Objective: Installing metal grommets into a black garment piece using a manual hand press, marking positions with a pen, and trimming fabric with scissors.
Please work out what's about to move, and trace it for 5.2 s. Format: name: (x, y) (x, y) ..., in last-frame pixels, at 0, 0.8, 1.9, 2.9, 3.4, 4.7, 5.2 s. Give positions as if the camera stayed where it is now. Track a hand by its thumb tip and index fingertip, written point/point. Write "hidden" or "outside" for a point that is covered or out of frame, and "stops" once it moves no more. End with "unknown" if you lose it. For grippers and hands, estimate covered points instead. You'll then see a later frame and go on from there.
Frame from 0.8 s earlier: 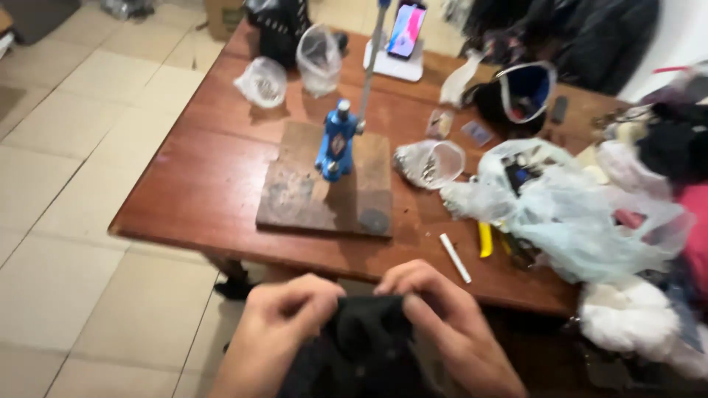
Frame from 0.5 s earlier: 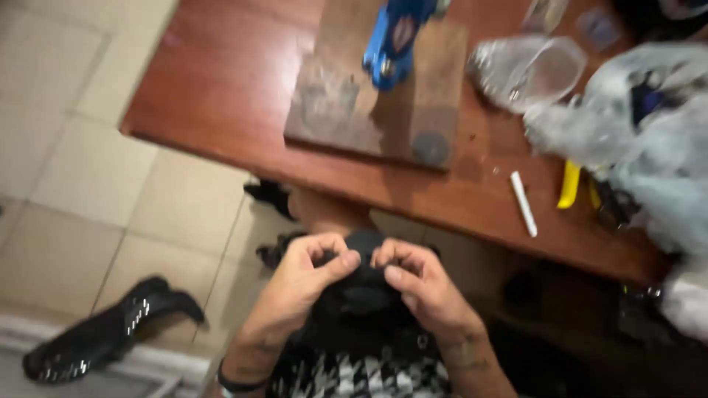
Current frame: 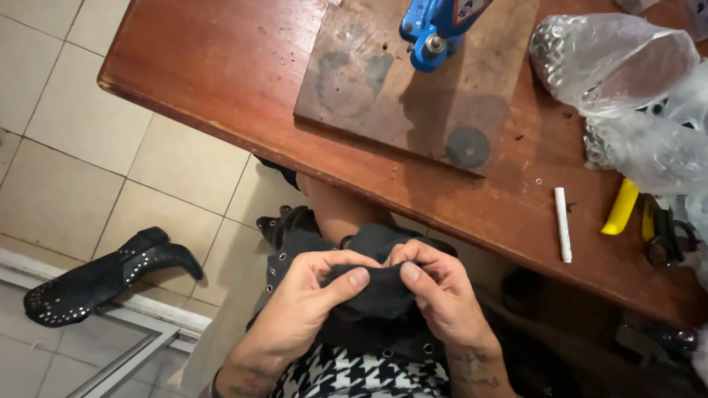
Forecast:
black garment piece with grommets: (371, 296) (370, 293) (369, 300) (394, 292) (397, 286) (381, 309) (394, 280)
left hand: (366, 276)/(381, 273) (364, 280)/(377, 284) (361, 268)/(375, 276) (349, 239)/(373, 237) (346, 236)/(368, 235) (351, 258)/(372, 259) (399, 198)/(412, 199)
right hand: (404, 270)/(397, 275) (397, 273)/(388, 280) (408, 273)/(379, 272) (489, 207)/(486, 189) (616, 66)/(617, 72) (447, 49)/(456, 81) (435, 201)/(418, 208)

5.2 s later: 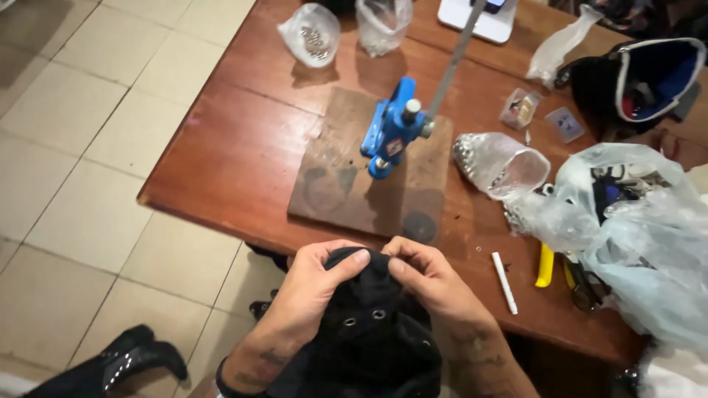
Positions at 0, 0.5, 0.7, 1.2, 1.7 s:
black garment piece with grommets: (367, 323) (379, 255) (380, 234) (379, 229) (379, 244)
left hand: (365, 255)/(376, 257) (379, 187)/(386, 190) (377, 164)/(381, 168) (374, 157)/(374, 167) (376, 157)/(368, 164)
right hand: (393, 258)/(382, 264) (403, 187)/(393, 187) (400, 162)/(391, 165) (399, 163)/(395, 162) (404, 164)/(398, 166)

